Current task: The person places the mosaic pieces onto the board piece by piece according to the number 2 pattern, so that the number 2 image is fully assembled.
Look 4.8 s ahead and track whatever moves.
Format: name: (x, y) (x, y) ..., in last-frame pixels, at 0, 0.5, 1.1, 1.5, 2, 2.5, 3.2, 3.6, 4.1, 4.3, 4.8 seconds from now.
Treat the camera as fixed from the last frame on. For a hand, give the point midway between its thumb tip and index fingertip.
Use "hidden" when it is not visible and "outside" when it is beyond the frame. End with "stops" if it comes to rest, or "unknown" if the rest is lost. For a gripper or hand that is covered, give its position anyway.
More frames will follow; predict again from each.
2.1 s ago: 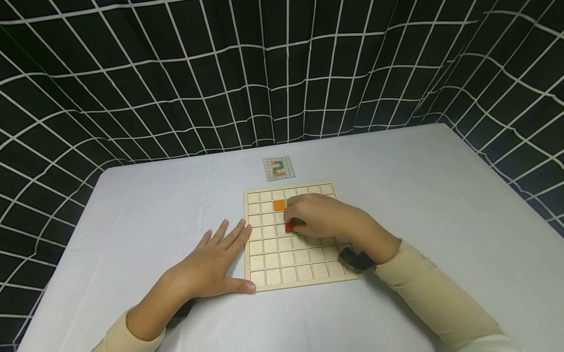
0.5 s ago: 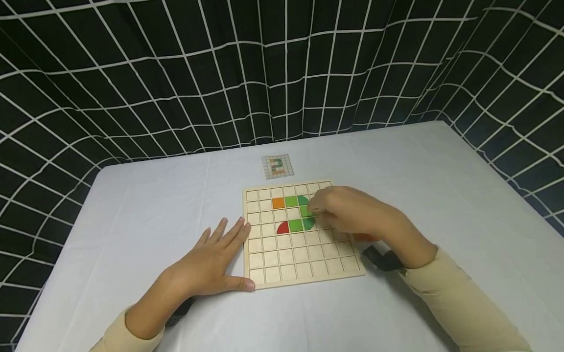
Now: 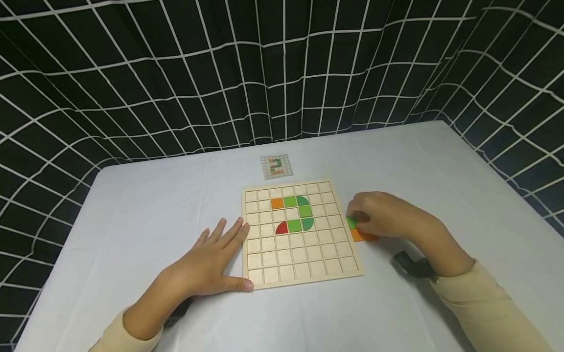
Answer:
green square tile: (352, 222) (352, 220) (352, 219) (340, 222) (326, 227) (314, 233) (297, 240) (289, 242) (281, 244) stops
right hand: (360, 226) (360, 224) (359, 221) (347, 224) (334, 230) (320, 236) (304, 241) (298, 245) (292, 246) (301, 257) (366, 238)

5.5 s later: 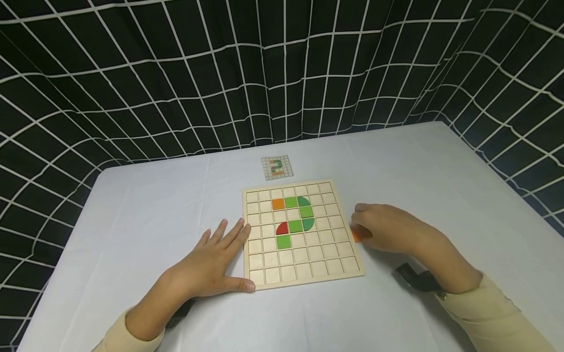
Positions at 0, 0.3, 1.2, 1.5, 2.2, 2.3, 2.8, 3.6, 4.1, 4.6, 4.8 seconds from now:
orange square tile: (359, 236) (357, 233) (352, 235) (345, 239) (322, 250) (318, 251) (301, 257) (284, 257) stops
right hand: (368, 239) (366, 238) (357, 241) (350, 244) (331, 254) (326, 254) (311, 258) (296, 269) (357, 249) (379, 243) (378, 242)

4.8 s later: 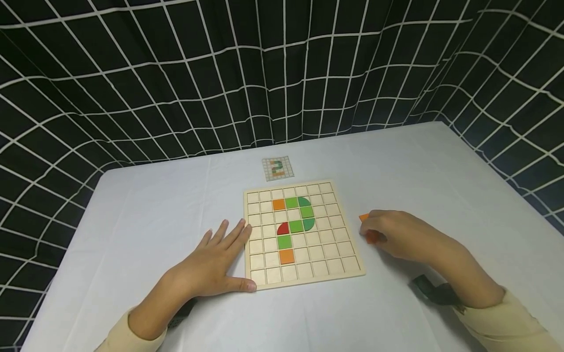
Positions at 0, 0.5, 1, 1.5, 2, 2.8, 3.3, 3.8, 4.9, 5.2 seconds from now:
orange square tile: (373, 237) (370, 237) (356, 243) (339, 248) (322, 252) (301, 256) stops
orange square tile: (365, 218) (365, 218) (365, 218) (365, 218) (365, 218) (365, 218) (365, 218) (366, 219) (358, 223) (352, 230)
right hand: (378, 242) (376, 243) (360, 248) (346, 253) (328, 255) (310, 259) (315, 266) (368, 224) (362, 231) (356, 237)

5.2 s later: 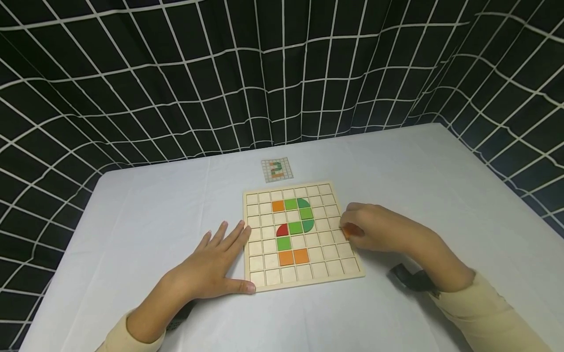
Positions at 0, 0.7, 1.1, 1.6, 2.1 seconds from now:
orange square tile: (351, 231) (335, 245) (326, 253) (318, 256) (315, 254)
right hand: (355, 238) (341, 251) (334, 255) (328, 260) (324, 261)

